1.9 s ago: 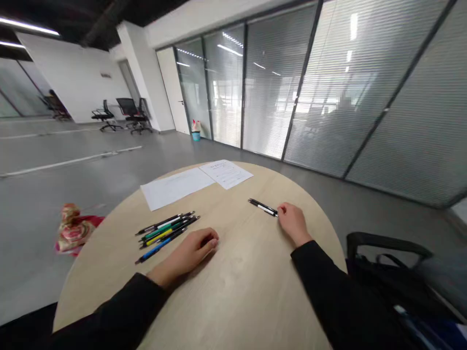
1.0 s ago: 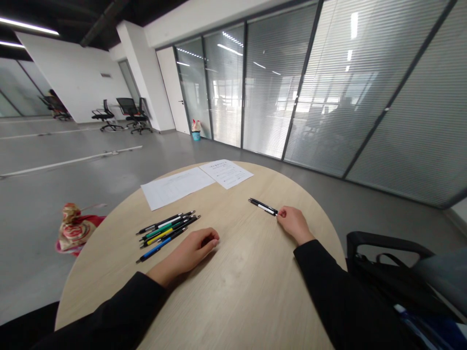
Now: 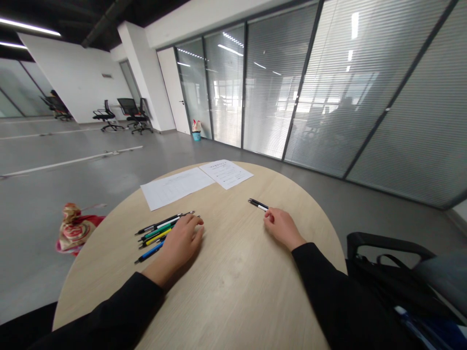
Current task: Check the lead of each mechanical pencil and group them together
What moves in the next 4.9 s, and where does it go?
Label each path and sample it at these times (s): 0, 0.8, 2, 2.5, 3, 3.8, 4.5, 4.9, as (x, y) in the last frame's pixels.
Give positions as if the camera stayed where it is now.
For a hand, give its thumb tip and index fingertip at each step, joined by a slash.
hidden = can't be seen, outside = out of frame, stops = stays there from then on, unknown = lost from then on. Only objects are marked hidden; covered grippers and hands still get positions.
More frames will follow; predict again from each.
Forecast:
blue mechanical pencil: (153, 252) (149, 257) (216, 240) (227, 234) (226, 231) (227, 222) stops
left hand: (203, 228)/(204, 227) (188, 233)/(190, 231) (199, 217)/(197, 217) (214, 231)/(214, 235) (213, 234)/(216, 233) (214, 226)/(214, 227) (211, 225)/(212, 226) (211, 225)/(210, 225)
right hand: (268, 219)/(266, 219) (243, 242)/(242, 240) (219, 260)/(221, 252) (233, 240)/(233, 240) (234, 232)/(232, 232) (242, 223)/(235, 221) (246, 222)/(240, 219) (247, 220)/(242, 220)

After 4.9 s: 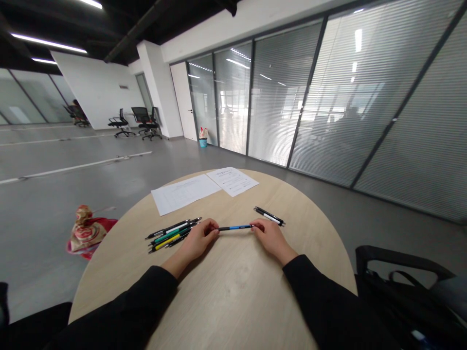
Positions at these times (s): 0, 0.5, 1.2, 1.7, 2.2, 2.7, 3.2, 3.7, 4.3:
right hand: (254, 228)/(249, 227) (254, 227)/(251, 227) (254, 227)/(252, 228) (255, 227)/(253, 230) (255, 227)/(254, 231) (255, 227)/(255, 233) stops

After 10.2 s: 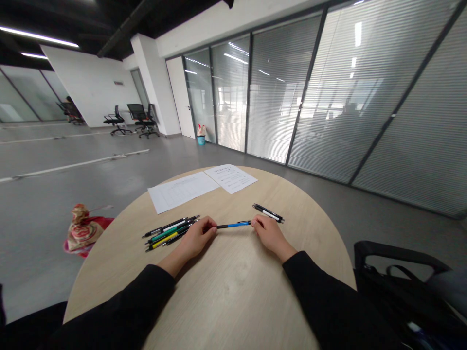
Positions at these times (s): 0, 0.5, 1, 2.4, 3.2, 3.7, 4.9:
right hand: (253, 221)/(257, 231) (253, 221)/(256, 231) (250, 225)/(251, 232) (249, 230)/(245, 233) stops

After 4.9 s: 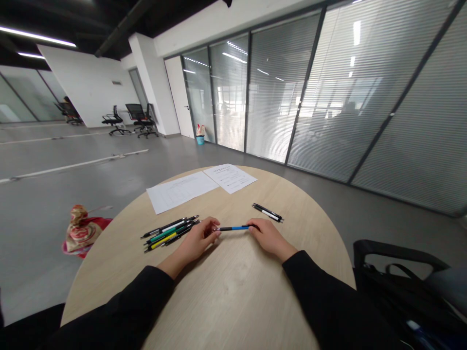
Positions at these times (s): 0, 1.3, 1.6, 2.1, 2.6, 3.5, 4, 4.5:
left hand: (221, 232)/(220, 229) (220, 226)/(214, 241) (219, 225)/(216, 238) (219, 230)/(219, 231) (215, 222)/(213, 234) (218, 238)/(219, 239) (218, 235)/(219, 235) (218, 229)/(218, 230)

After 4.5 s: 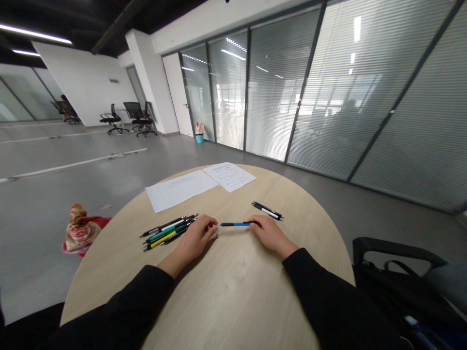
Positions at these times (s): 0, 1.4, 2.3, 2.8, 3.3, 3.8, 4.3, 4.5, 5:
blue mechanical pencil: (236, 224) (245, 216) (242, 226) stops
thin dark lead refill: (219, 225) (216, 212) (224, 220) (226, 223) (230, 227) (233, 230) (236, 231) (237, 234) (236, 235)
left hand: (217, 227)/(218, 228) (204, 217)/(204, 221) (212, 223)/(211, 227) (214, 225)/(213, 228) (217, 227)/(216, 231) (217, 227)/(217, 231) (210, 226)/(210, 229) (210, 228)/(209, 232) (211, 230)/(210, 234)
right hand: (252, 225)/(246, 227) (258, 217)/(253, 216) (255, 228)/(251, 228) (255, 231)/(251, 230) (248, 228)/(247, 226) (247, 231)/(246, 233) (251, 232)/(249, 236) stops

